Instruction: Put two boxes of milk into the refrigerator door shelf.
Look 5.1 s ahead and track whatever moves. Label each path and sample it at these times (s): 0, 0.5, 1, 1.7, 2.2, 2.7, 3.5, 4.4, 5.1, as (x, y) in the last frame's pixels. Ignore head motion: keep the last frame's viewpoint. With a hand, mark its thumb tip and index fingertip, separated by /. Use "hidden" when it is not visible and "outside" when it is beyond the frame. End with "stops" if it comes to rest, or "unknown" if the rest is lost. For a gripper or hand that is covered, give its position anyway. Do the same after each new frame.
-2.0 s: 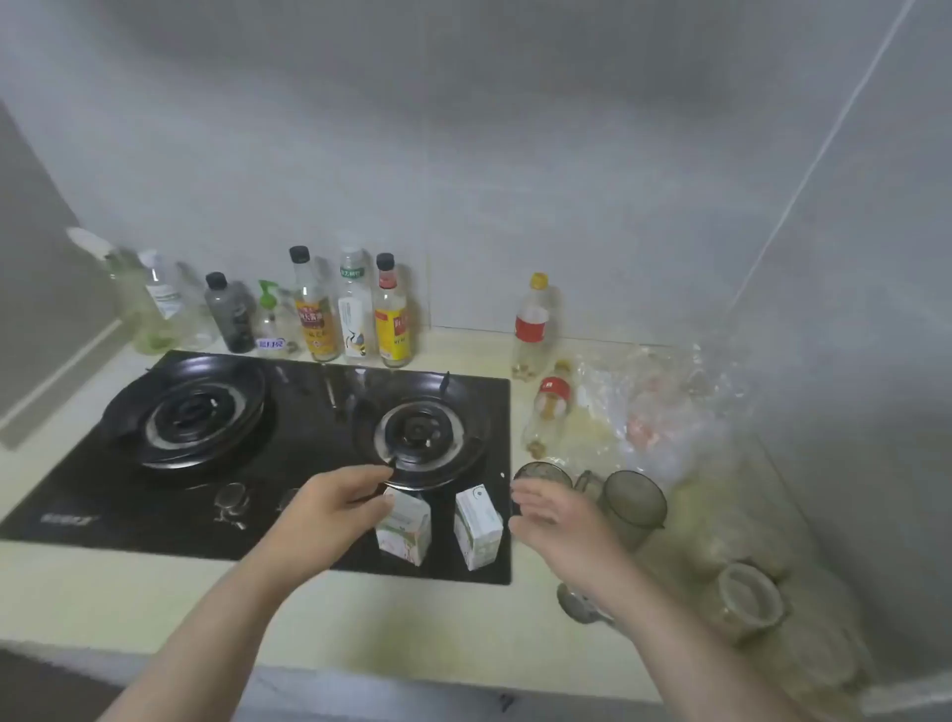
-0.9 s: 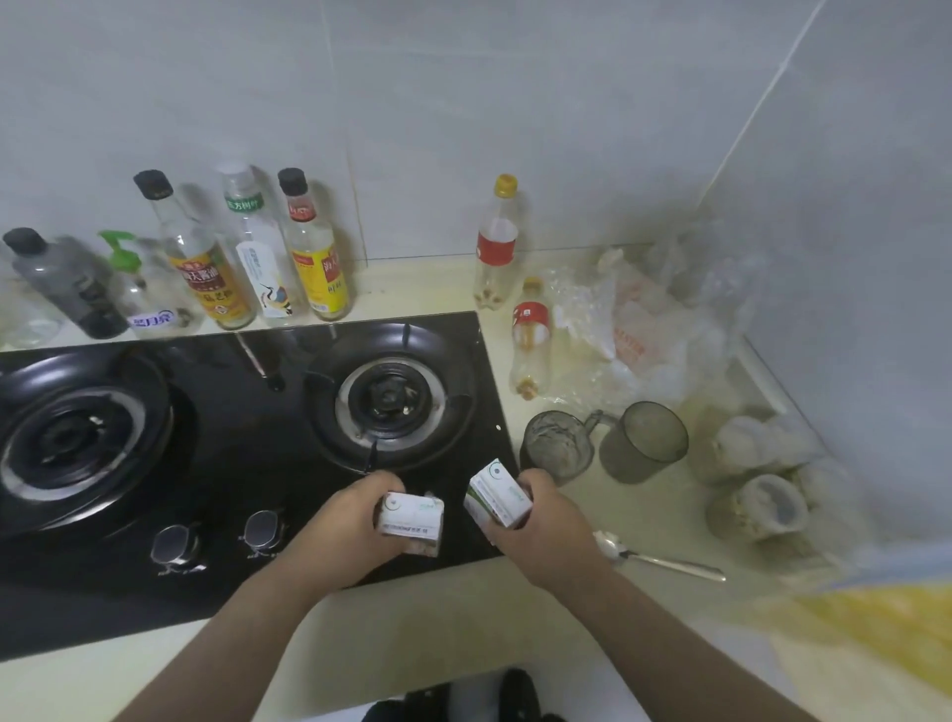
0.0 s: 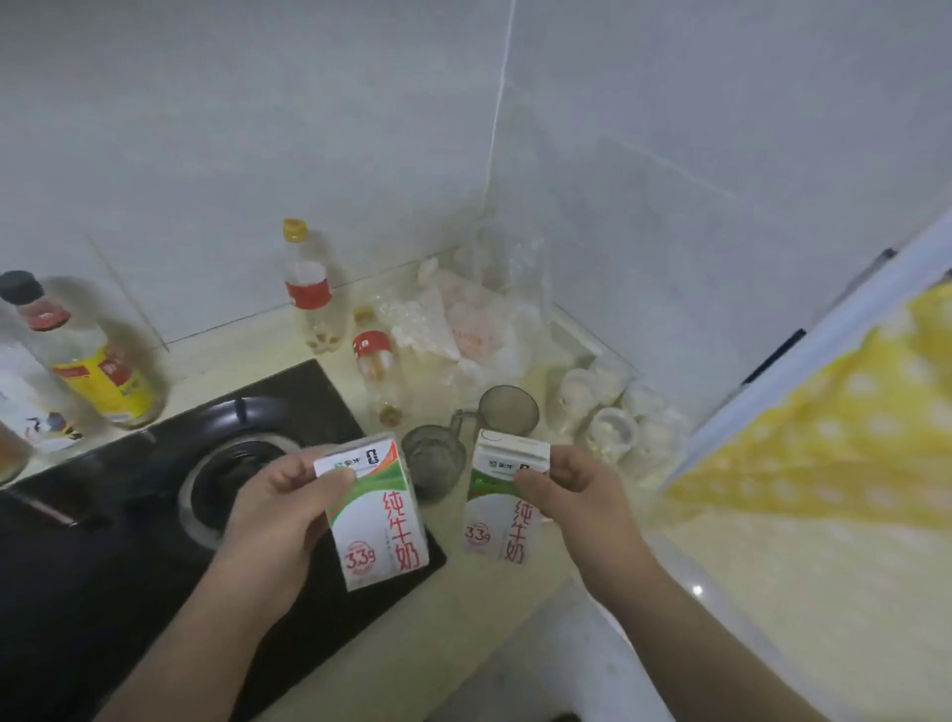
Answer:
white and green milk carton: (373, 512) (625, 524) outside hidden hidden hidden hidden hidden hidden
white and green milk carton: (504, 497) (819, 591) outside hidden hidden hidden hidden hidden hidden
left hand: (346, 477)/(354, 456) (626, 478)/(637, 466) outside unknown
right hand: (517, 476)/(517, 455) (840, 566)/(825, 535) outside unknown

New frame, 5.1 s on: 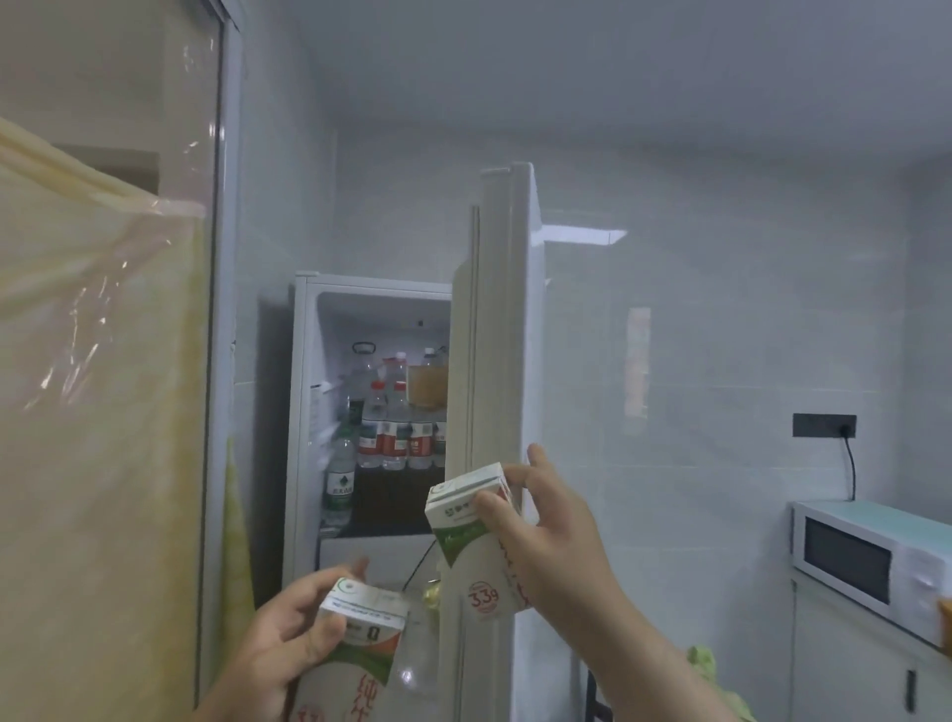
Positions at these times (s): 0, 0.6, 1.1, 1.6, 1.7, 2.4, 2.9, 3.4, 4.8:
white and green milk carton: (350, 658) (465, 605) (500, 579) (421, 573) (416, 570) (440, 501) (463, 483) (484, 469) (499, 526)
white and green milk carton: (479, 543) (626, 540) (693, 546) (601, 579) (588, 579) (534, 531) (535, 524) (558, 541) (546, 579)
white refrigerator door: (498, 439) (589, 465) (614, 468) (581, 465) stops
left hand: (354, 646)/(373, 579) (460, 541)/(475, 520) (485, 512)/(501, 511) (400, 511)/(420, 517) (395, 509)/(414, 515) (431, 461)/(443, 464) (467, 455)/(476, 459) (471, 452)/(500, 450) (503, 521)/(508, 515)
right hand: (478, 489)/(468, 482) (626, 482)/(615, 488) (705, 494)/(705, 485) (613, 511)/(600, 508) (599, 513)/(586, 511) (534, 477)/(536, 468) (532, 481)/(537, 467) (548, 502)/(556, 482) (528, 538)/(536, 524)

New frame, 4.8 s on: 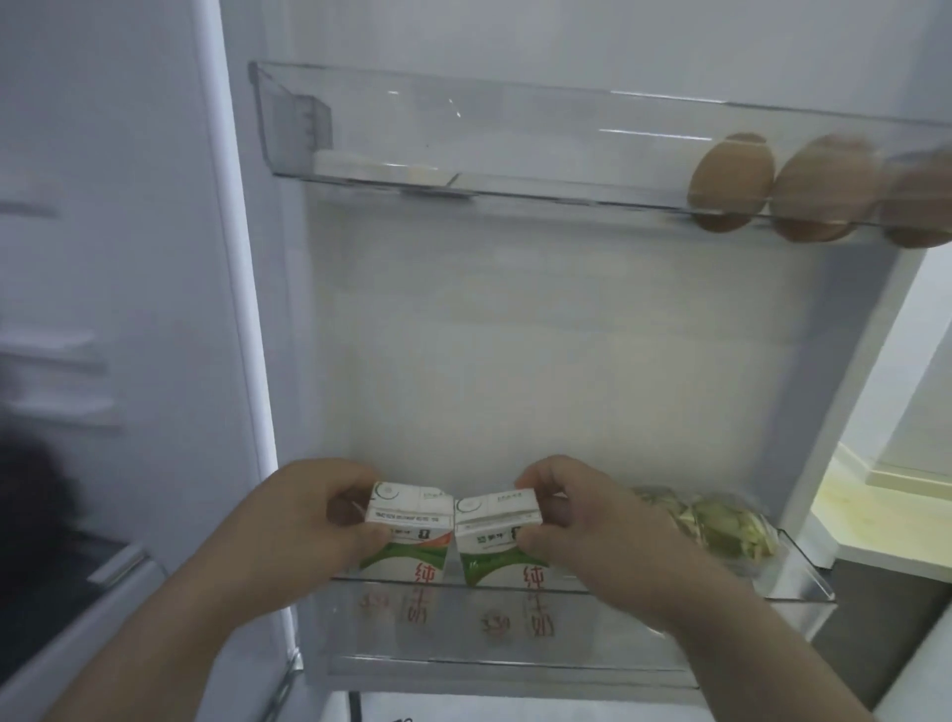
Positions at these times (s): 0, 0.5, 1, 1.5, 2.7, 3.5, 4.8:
white and green milk carton: (405, 554) (405, 559) (443, 535) (450, 538) (448, 521) (448, 521) hidden
white and green milk carton: (503, 563) (523, 565) (539, 542) (538, 542) (536, 539) (536, 539) hidden
white refrigerator door: (565, 350) (565, 350) (565, 350) (565, 350) (565, 350) (565, 350) (855, 325)
left hand: (385, 536)/(405, 516) (403, 547)/(418, 494) (452, 507)/(438, 495) (456, 514)/(450, 502) (466, 492)/(469, 463) (695, 528)/(679, 472) outside
right hand: (513, 530)/(511, 496) (537, 538)/(502, 502) (548, 518)/(527, 490) (552, 518)/(526, 485) (562, 479)/(541, 453) (817, 428)/(822, 398) (927, 481)/outside

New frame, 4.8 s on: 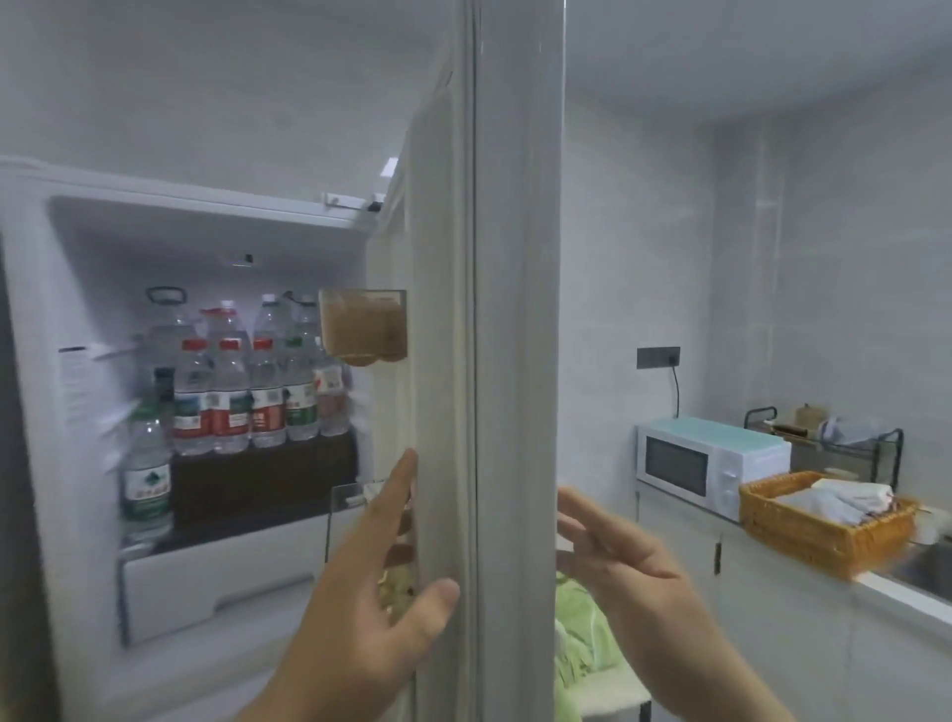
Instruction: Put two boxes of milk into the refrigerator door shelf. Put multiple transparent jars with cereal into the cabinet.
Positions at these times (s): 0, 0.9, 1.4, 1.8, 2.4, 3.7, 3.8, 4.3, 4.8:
white refrigerator door: (469, 402) (253, 398) (198, 387) (193, 383) (192, 380) (186, 395) (186, 395) (186, 395) hidden
left hand: (458, 590)/(417, 450) (127, 571)/(59, 449) outside (35, 483)/outside (43, 471)/outside (201, 505)/(215, 473) (254, 527)/(268, 498) (560, 614)/(571, 589) (927, 696)/(939, 665)
right hand: (557, 547)/(540, 498) (256, 467)/(214, 410) (191, 447)/(172, 394) (162, 438)/(164, 390) (174, 435)/(177, 393) (348, 485)/(336, 462) (402, 502)/(392, 477) (733, 650)/(716, 605) outside

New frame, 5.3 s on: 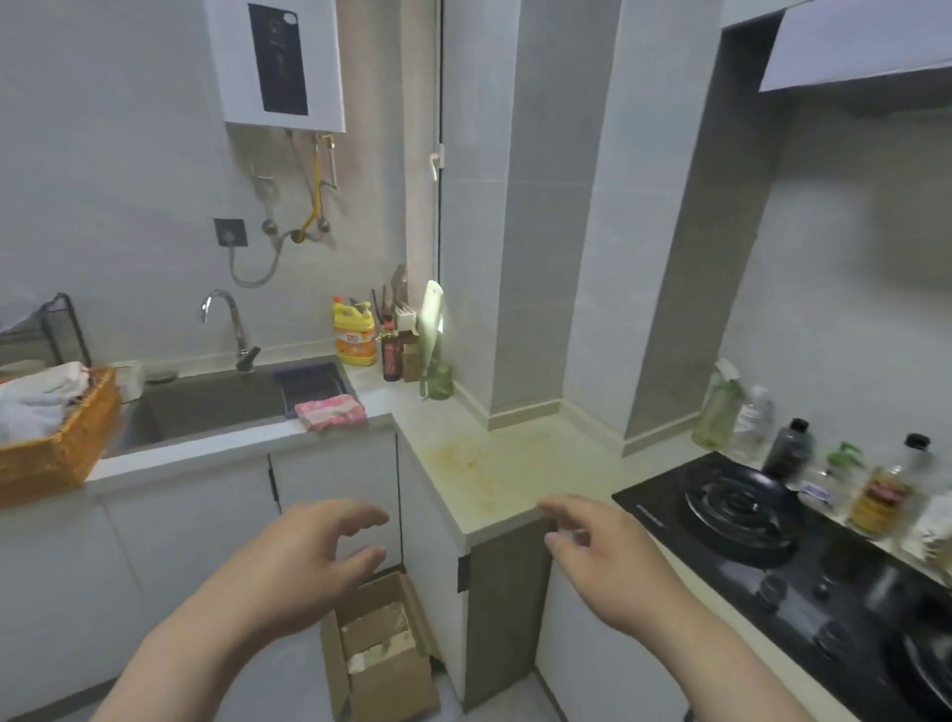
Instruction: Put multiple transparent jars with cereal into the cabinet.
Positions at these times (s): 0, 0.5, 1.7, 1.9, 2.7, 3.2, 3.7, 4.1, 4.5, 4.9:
left hand: (387, 535)/(397, 501) (732, 604)/(748, 582) outside outside unknown
right hand: (548, 531)/(531, 494) outside unknown

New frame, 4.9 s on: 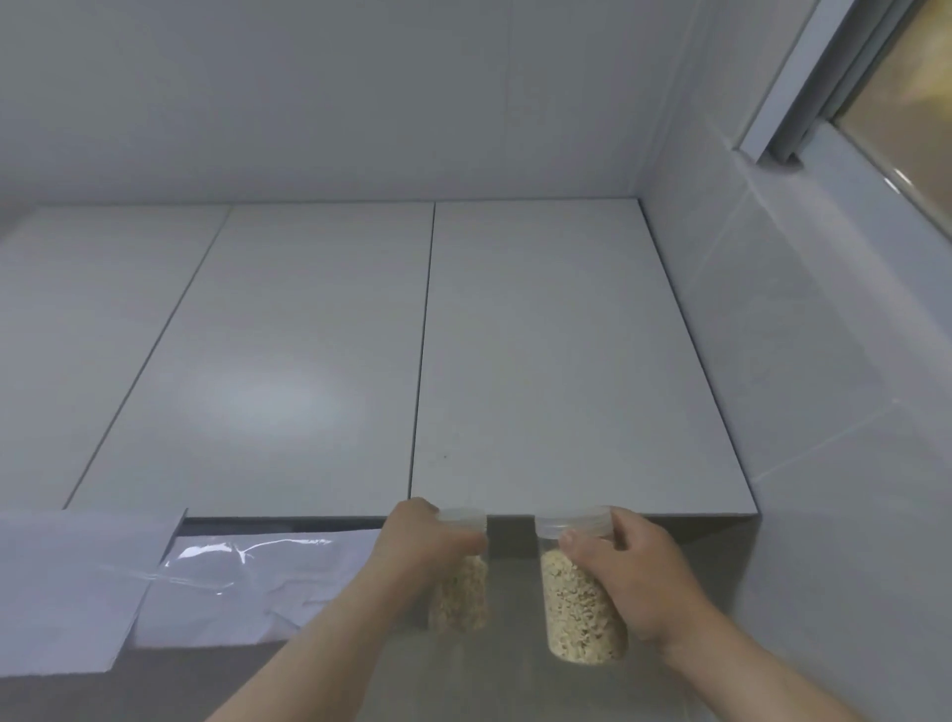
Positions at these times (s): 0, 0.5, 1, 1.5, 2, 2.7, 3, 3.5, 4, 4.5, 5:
clear jar of cereal: (460, 573) (465, 563) (449, 551) (417, 548) (440, 526) (704, 445) (894, 382) (893, 409) (843, 481) (630, 511) (470, 470)
clear jar of cereal: (580, 587) (572, 574) (557, 576) (538, 575) (608, 538) (898, 527) outside outside outside (879, 542) (587, 484)
white cabinet door: (562, 360) (557, 366) (553, 365) (546, 354) (558, 318) (652, 251) (701, 205) (808, 224) (784, 237) (841, 233) (841, 233)
left hand: (481, 537)/(458, 533) (488, 542)/(474, 535) (470, 530)/(455, 502) (436, 521)/(431, 502) (466, 524)/(456, 443) (721, 429)/(696, 318) (914, 322)/(836, 274) outside/(809, 325) (944, 451)/(759, 385) (675, 452)/(610, 435) (496, 423)/(472, 428)
right hand: (554, 535)/(558, 532) (548, 534)/(546, 521) (532, 537)/(537, 525) (516, 543)/(521, 525) (594, 522)/(586, 471) (851, 508)/(753, 402) outside/(888, 389) outside outside (824, 462)/(809, 461) (565, 444)/(573, 450)

